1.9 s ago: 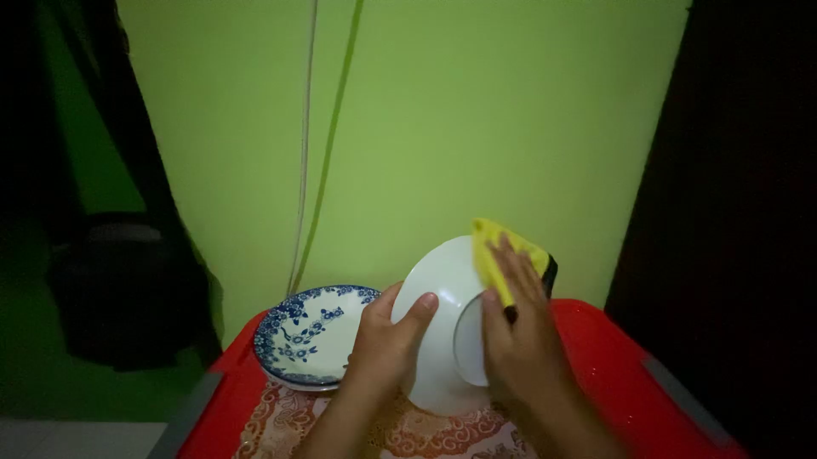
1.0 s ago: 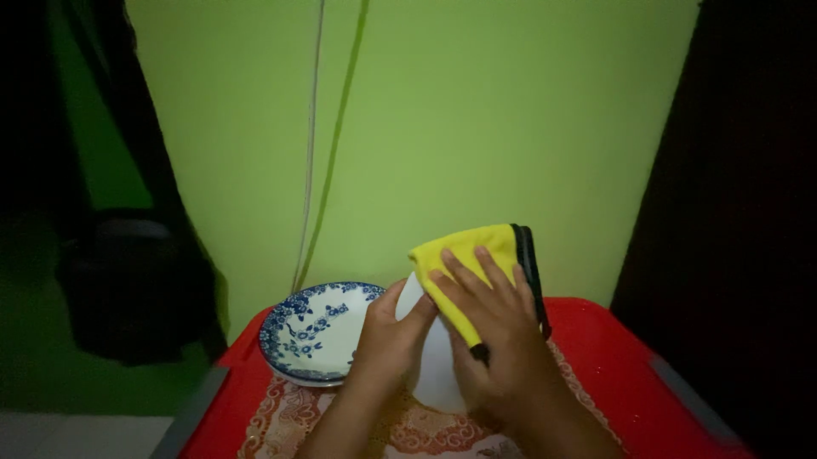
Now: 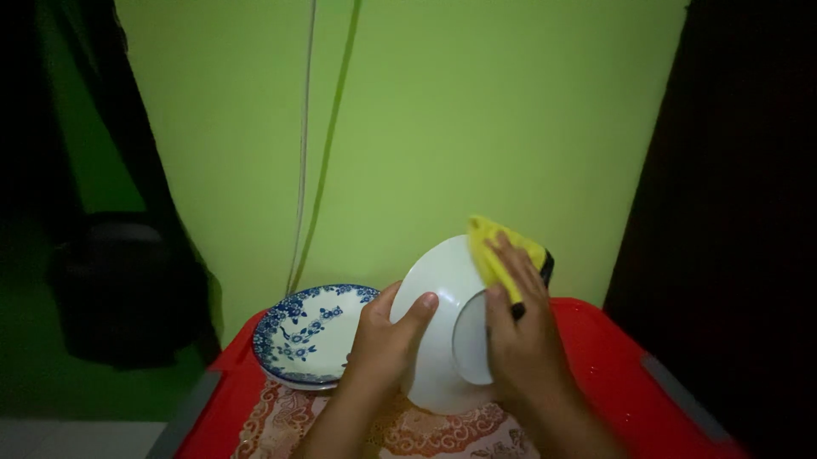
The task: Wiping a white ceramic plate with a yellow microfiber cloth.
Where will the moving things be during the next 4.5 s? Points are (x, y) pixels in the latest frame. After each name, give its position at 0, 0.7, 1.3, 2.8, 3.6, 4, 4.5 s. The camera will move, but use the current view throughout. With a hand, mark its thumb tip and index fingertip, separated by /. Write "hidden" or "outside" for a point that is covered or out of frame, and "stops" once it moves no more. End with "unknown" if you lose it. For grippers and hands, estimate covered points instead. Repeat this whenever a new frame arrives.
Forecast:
white ceramic plate: (460, 324) (454, 323) (452, 323) (450, 322) (449, 325) (441, 317) (448, 323)
yellow microfiber cloth: (508, 259) (510, 264) (492, 268) (488, 269) (501, 269) (461, 281) (489, 275)
left hand: (430, 303)/(418, 286) (419, 297)/(412, 285) (417, 298)/(416, 283) (412, 312)/(416, 284) (404, 317)/(415, 291) (405, 299)/(410, 291) (411, 301)/(417, 291)
right hand: (495, 290)/(488, 247) (499, 285)/(502, 248) (476, 302)/(466, 262) (471, 309)/(462, 261) (482, 302)/(478, 259) (442, 339)/(422, 288) (463, 314)/(459, 263)

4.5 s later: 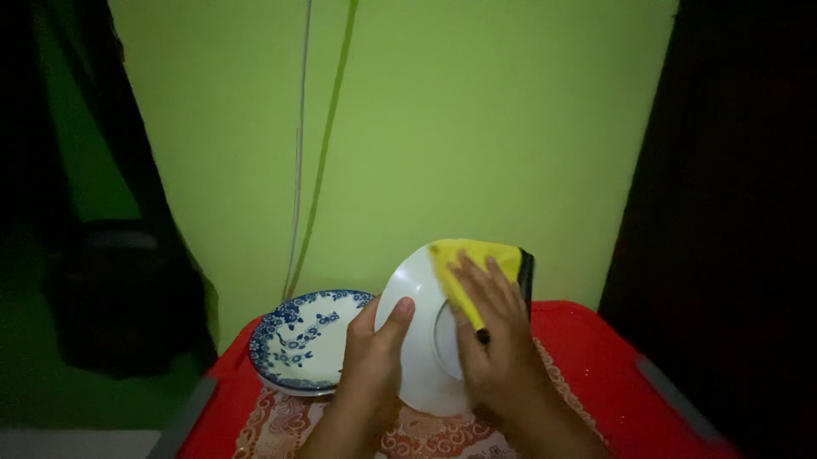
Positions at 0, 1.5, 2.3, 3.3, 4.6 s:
yellow microfiber cloth: (483, 279) (479, 284) (462, 290) (504, 269) (471, 284)
right hand: (457, 319)/(452, 268) (466, 356)/(437, 283) (445, 357)/(415, 300) (489, 301)/(481, 256) (452, 318)/(440, 276)

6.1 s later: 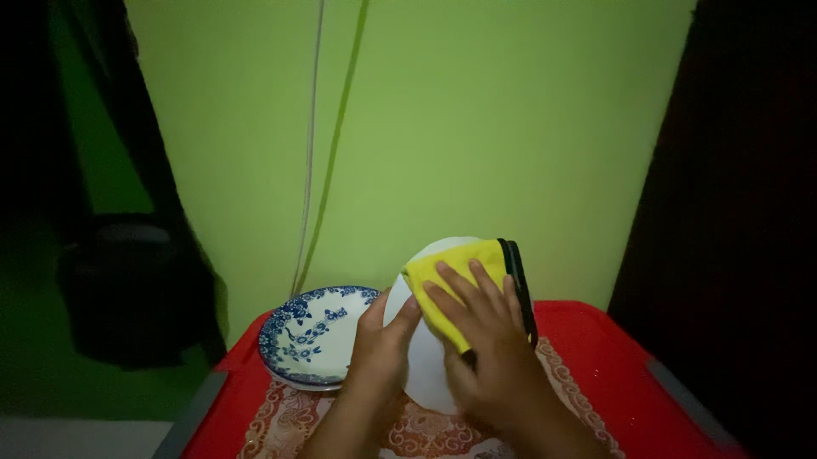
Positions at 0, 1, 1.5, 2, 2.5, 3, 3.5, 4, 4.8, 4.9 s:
white ceramic plate: (451, 325) (472, 321) (456, 325) (454, 324) (443, 321) (455, 321) (453, 322) (451, 319) (458, 320) (464, 316)
yellow microfiber cloth: (467, 288) (553, 269) (528, 266) (508, 259) (465, 276) (472, 278) (507, 269) (480, 275) (498, 272) (517, 263)
left hand: (414, 303)/(420, 290) (426, 332)/(435, 315) (411, 308)/(414, 296) (406, 299)/(416, 295) (395, 292)/(383, 300) (410, 292)/(424, 294) (407, 293)/(417, 296) (411, 293)/(421, 293) (416, 295)/(420, 304) (413, 293)/(419, 303)
right hand: (454, 351)/(427, 293) (546, 282)/(544, 252) (522, 283)/(524, 239) (511, 282)/(510, 238) (448, 325)/(435, 273) (451, 336)/(432, 284) (494, 301)/(498, 258) (461, 318)/(450, 271) (479, 303)/(463, 263) (508, 292)/(503, 253)

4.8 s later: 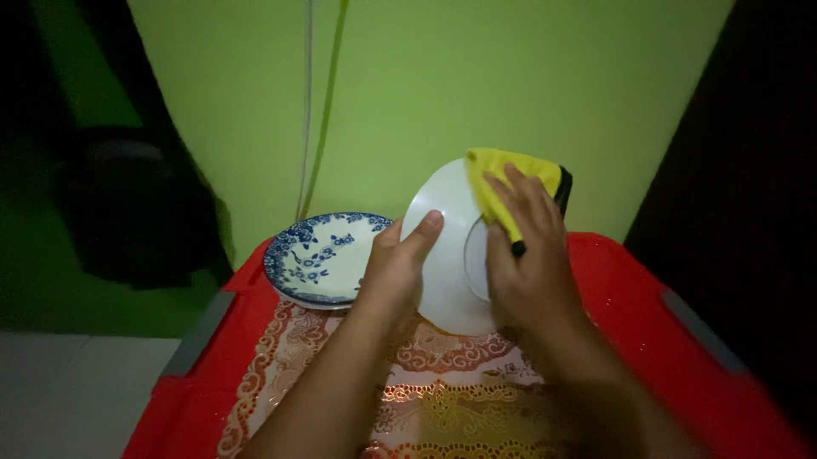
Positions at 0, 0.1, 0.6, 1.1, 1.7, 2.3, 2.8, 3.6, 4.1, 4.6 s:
yellow microfiber cloth: (517, 191) (536, 184) (501, 197) (529, 185) (529, 187) (520, 184) (490, 202) (491, 201) (507, 196) (525, 187)
left hand: (427, 218)/(430, 230) (424, 215)/(430, 228) (429, 216)/(435, 211) (431, 215)/(428, 216) (427, 214)/(429, 224) (432, 215)/(431, 214) (425, 217)/(436, 215) (426, 217)/(434, 216) (426, 217)/(431, 219) (427, 213)/(430, 224)
right hand: (495, 224)/(480, 182) (525, 215)/(522, 175) (473, 247)/(460, 192) (517, 219)/(521, 167) (526, 221)/(521, 173) (505, 222)/(494, 177) (466, 259)/(445, 203) (472, 250)/(453, 200) (488, 239)/(480, 184) (521, 221)/(520, 172)

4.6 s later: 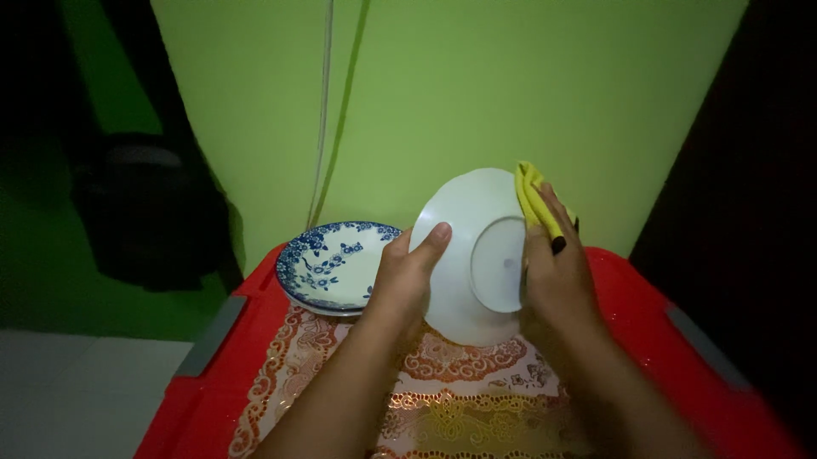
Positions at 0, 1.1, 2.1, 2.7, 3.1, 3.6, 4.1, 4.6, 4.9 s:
yellow microfiber cloth: (540, 204) (499, 221) (523, 211) (511, 218) (543, 208) (539, 208) (579, 236) (579, 215) (564, 214)
left hand: (443, 227)/(445, 237) (438, 233)/(441, 234) (442, 233)/(435, 230) (439, 232)/(436, 235) (450, 231)/(446, 252) (442, 231)/(444, 242) (448, 236)/(453, 246) (438, 246)/(451, 253) (434, 229)/(442, 238)
right hand: (535, 237)/(535, 190) (474, 272)/(463, 221) (503, 244)/(494, 199) (489, 253)/(479, 208) (526, 238)/(522, 192) (526, 238)/(516, 198) (573, 235)/(560, 250) (562, 214)/(566, 202) (546, 225)/(556, 177)

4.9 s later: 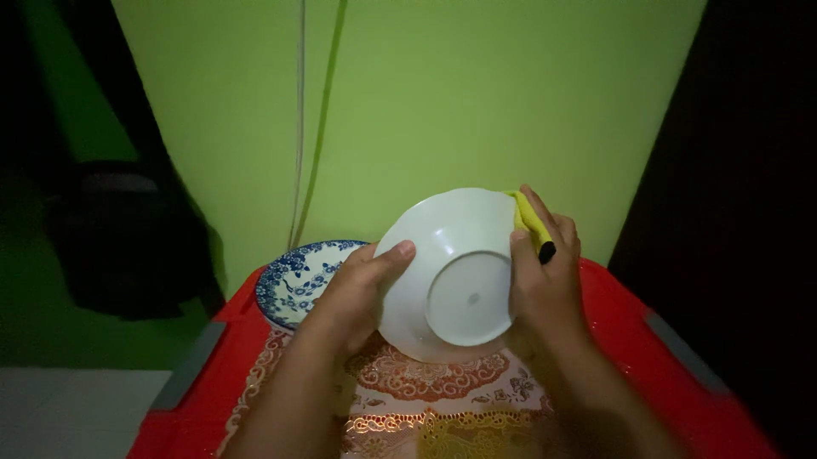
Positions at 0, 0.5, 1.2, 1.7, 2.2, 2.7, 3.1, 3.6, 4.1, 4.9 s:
yellow microfiber cloth: (532, 226) (479, 238) (504, 224) (487, 232) (472, 236) (487, 234) (497, 226) (476, 238) (512, 223) (501, 227)
right hand: (515, 238)/(523, 190) (445, 299)/(430, 235) (480, 263)/(476, 208) (462, 276)/(454, 223) (445, 294)/(431, 235) (458, 277)/(448, 226) (476, 261)/(466, 213) (448, 293)/(431, 240) (494, 256)/(489, 209) (475, 269)/(472, 213)

